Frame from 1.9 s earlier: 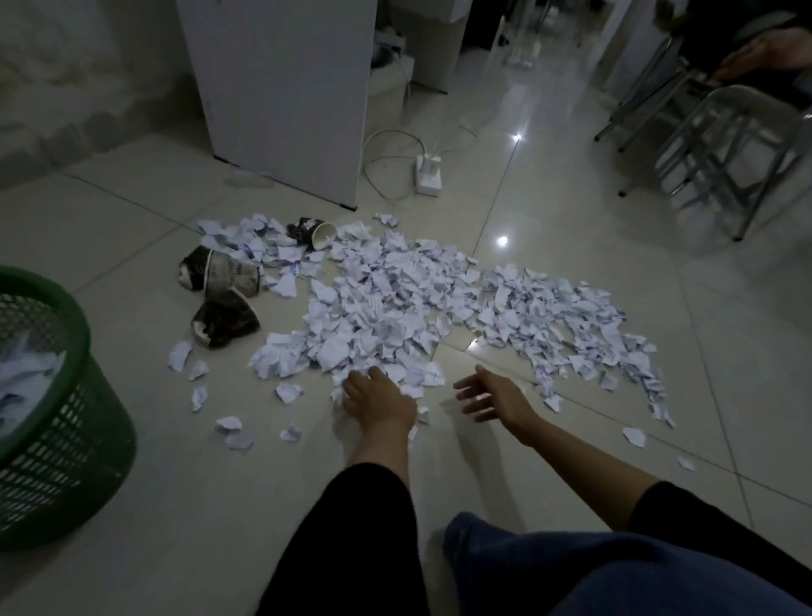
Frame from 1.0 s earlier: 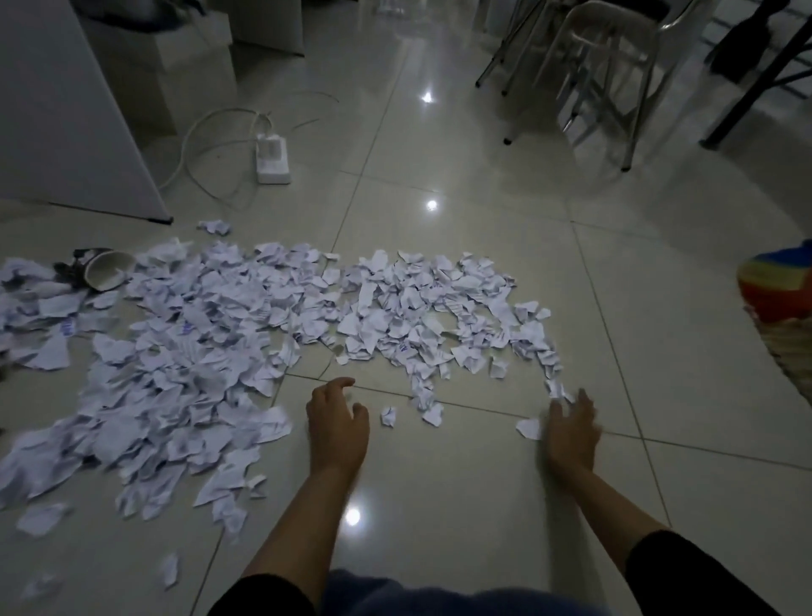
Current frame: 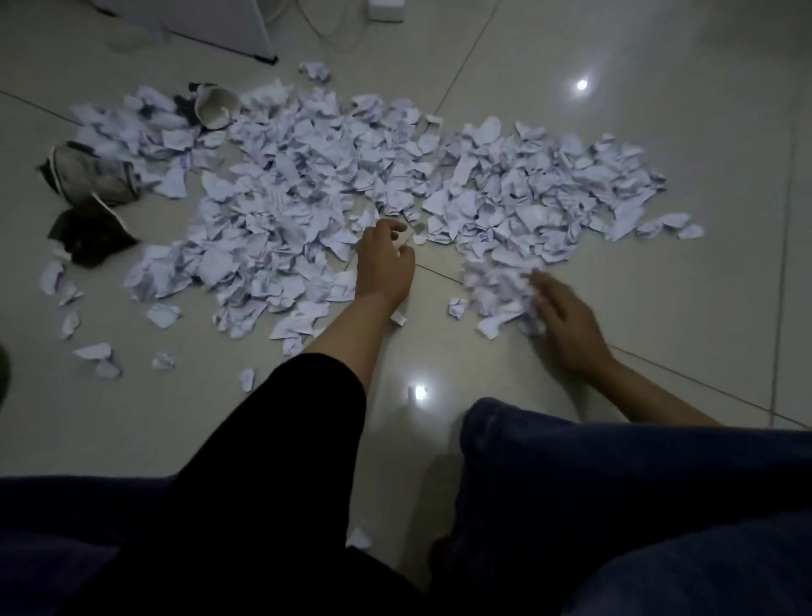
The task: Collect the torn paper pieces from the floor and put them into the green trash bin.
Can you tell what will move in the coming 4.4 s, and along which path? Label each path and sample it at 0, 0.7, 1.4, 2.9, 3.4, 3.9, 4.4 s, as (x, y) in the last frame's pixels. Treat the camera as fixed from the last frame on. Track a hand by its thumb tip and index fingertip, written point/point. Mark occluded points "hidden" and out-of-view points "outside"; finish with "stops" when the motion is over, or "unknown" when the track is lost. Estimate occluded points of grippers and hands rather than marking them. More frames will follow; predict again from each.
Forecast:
handful of torn white paper pieces: hidden hidden hidden (477, 249) (447, 273) (440, 263) (403, 242)
left hand: (403, 247)/(402, 231) (336, 284)/(341, 269) (409, 318)/(392, 287) (460, 257)/(428, 224) (435, 241)/(433, 220) (417, 222)/(426, 223) (357, 187)/(392, 207)
right hand: (539, 296)/(526, 276) (341, 452)/(342, 495) (571, 331)/(593, 303) (491, 196)/(489, 180) (456, 242)/(450, 231) (446, 223)/(442, 234) (388, 181)/(405, 217)

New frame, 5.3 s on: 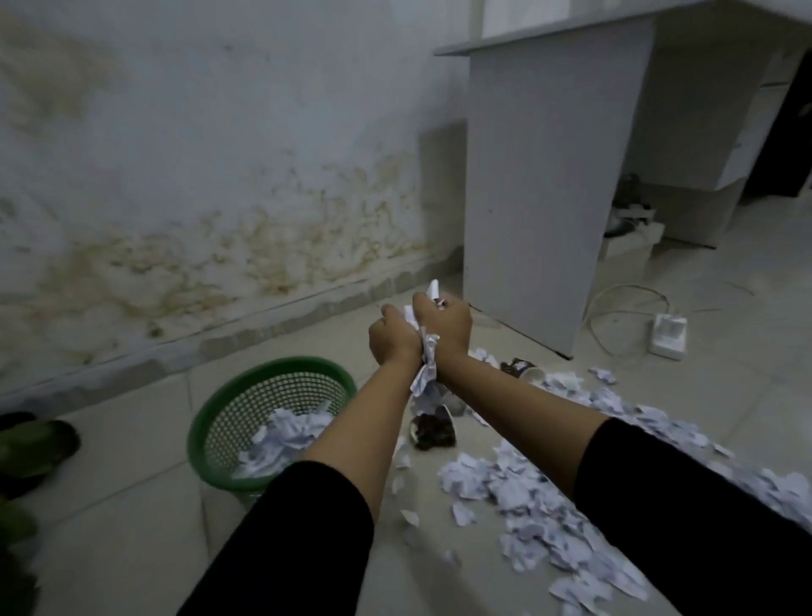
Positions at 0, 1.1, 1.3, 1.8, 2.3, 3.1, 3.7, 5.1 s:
handful of torn white paper pieces: (424, 340) (277, 404) (282, 437) (282, 437) (282, 437) hidden hidden hidden
left hand: (384, 311)/(400, 319) (247, 366)/(263, 360) (249, 364)/(264, 356) (243, 353)/(268, 350) (237, 347)/(258, 349) (345, 313)/(347, 305) (600, 465)/(570, 432) outside
right hand: (421, 297)/(424, 321) (281, 335)/(269, 351) (289, 339)/(276, 351) (277, 314)/(282, 361) (277, 336)/(272, 345) (400, 292)/(396, 293) (753, 478)/(748, 474) outside

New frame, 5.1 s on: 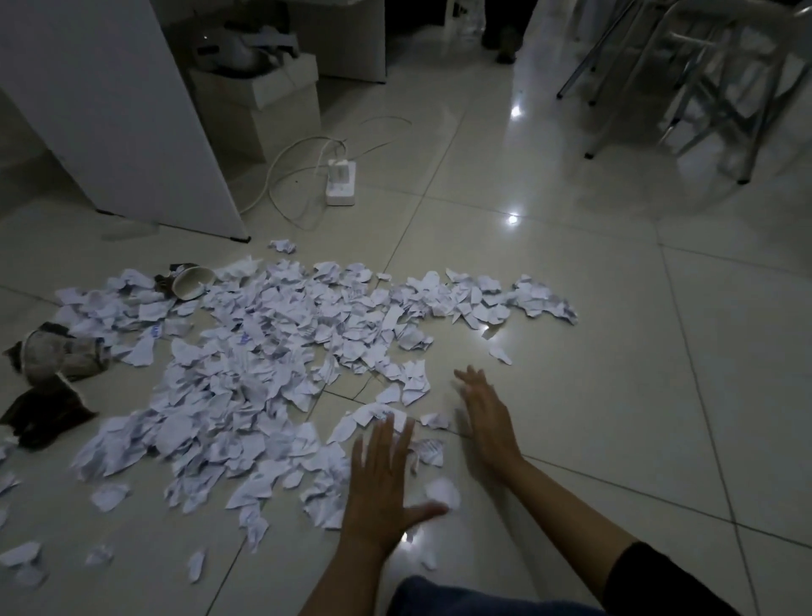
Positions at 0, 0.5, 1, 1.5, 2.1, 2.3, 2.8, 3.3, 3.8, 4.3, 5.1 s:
handful of torn white paper pieces: hidden hidden hidden (381, 341) (402, 387) (393, 395) (375, 402) (360, 400) (301, 390) (110, 382) hidden
left hand: (452, 503)/(405, 423) (400, 351)/(374, 321) (341, 330)/(317, 309) (342, 348)/(321, 328) (373, 400)/(354, 378) (386, 397)/(361, 370) (363, 388)/(359, 370) (340, 375)/(344, 367) (279, 357)/(302, 362) (97, 334)/(149, 377) outside
right hand: (466, 384)/(455, 371) (517, 292)/(539, 275) (470, 294)/(469, 287) (398, 314)/(393, 307) (455, 359)/(454, 334) (416, 362)/(411, 341) (379, 378)/(373, 371) (356, 367)/(355, 387) (310, 355)/(300, 364) (153, 320)/(187, 374) outside

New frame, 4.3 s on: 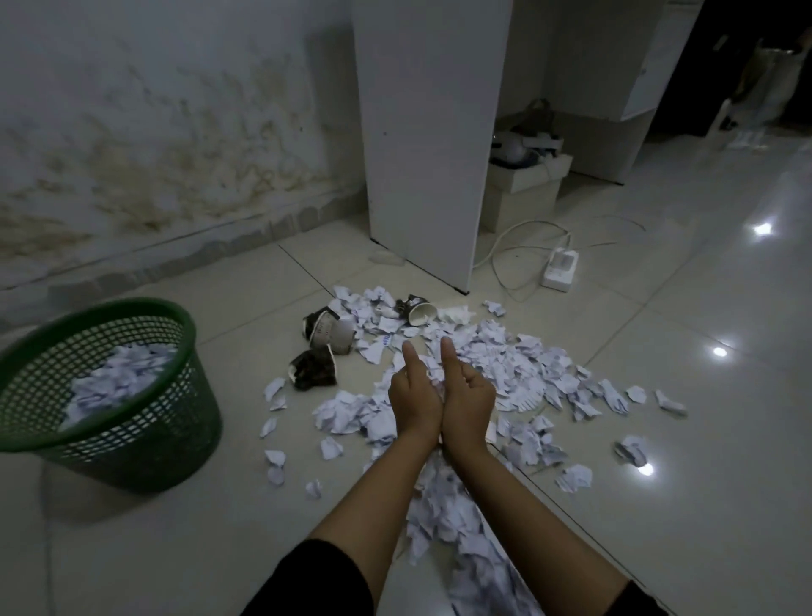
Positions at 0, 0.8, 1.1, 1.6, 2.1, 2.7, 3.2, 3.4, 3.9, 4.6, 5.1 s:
handful of torn white paper pieces: (438, 387) (18, 271) outside (37, 336) (46, 366) (77, 410) (72, 403) (72, 403) (72, 403) hidden hidden
left hand: (408, 343)/(427, 386) (66, 230)/(127, 260) (4, 244)/(87, 267) (88, 307)/(119, 314) (77, 319)/(96, 337) (83, 347)/(143, 405) (81, 349)/(111, 353) (68, 337)/(105, 378) (88, 343)/(131, 408) (112, 266)/(149, 300) (367, 435)/(372, 448)
right hand: (444, 347)/(453, 397) (118, 207)/(129, 262) (71, 225)/(79, 275) (99, 266)/(84, 310) (103, 310)/(89, 339) (86, 340)/(102, 413) (109, 296)/(127, 347) (132, 323)/(126, 380) (103, 335)/(145, 388) (200, 270)/(196, 298) (515, 485)/(495, 478)

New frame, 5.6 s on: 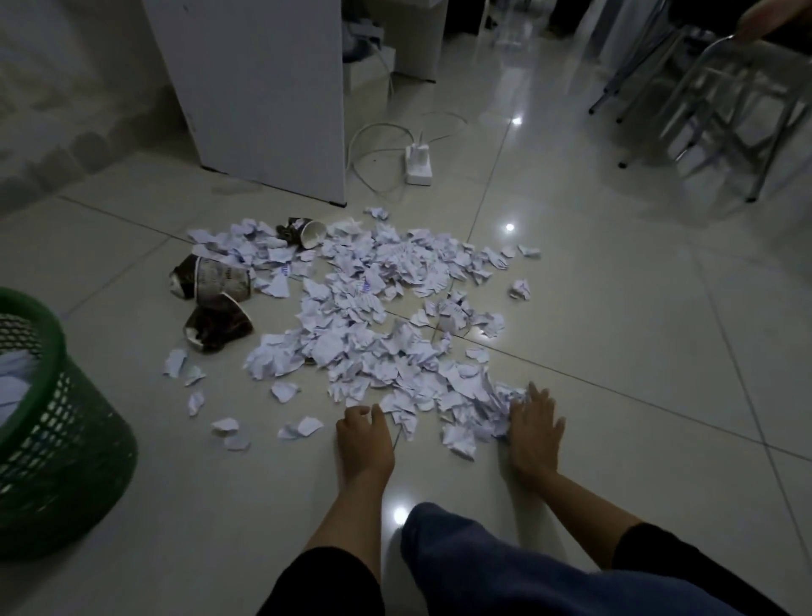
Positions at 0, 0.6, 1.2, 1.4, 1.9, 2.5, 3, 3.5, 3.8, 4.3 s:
handful of torn white paper pieces: hidden hidden hidden hidden hidden hidden hidden (416, 330) (422, 345) (415, 342)
left hand: (371, 405)/(368, 411) (379, 374)/(382, 373) (365, 342)/(376, 341) (376, 336)/(385, 334) (422, 299)/(422, 299) (404, 272)/(392, 259) (404, 278)/(402, 294) (396, 332)/(373, 323) (409, 328)/(388, 325) (398, 321)/(397, 314)
right hand: (512, 414)/(527, 391) (485, 340)/(481, 327) (484, 309)/(467, 308) (504, 298)/(513, 282) (490, 286)/(481, 281) (502, 267)/(500, 251) (443, 280)/(434, 271) (434, 291)/(425, 277) (420, 318)/(408, 313) (415, 317)/(407, 308)

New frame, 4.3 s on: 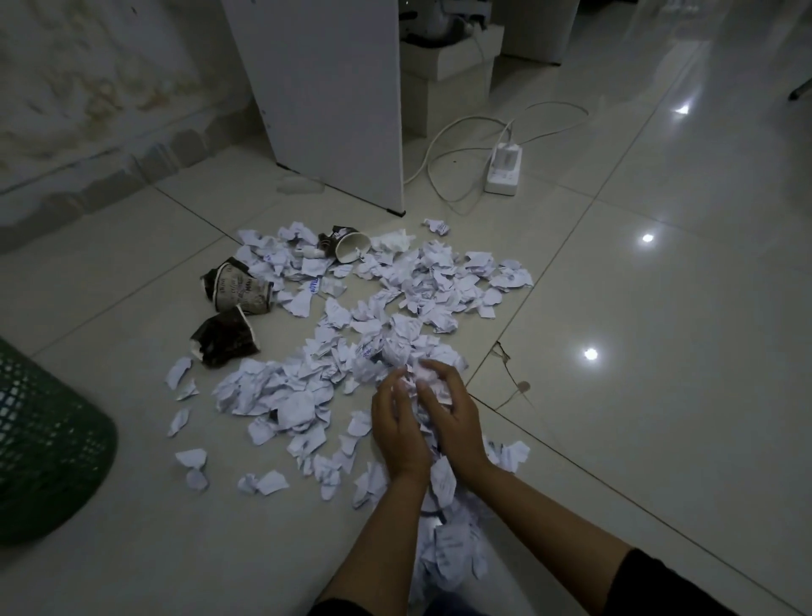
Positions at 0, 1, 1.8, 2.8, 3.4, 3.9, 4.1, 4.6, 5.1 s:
handful of torn white paper pieces: (422, 406) (311, 377) hidden outside outside outside stops
left hand: (400, 381)/(404, 369) (311, 328)/(338, 378) outside outside outside outside outside outside outside
right hand: (420, 381)/(418, 364) (345, 324)/(369, 377) outside outside outside outside outside outside outside

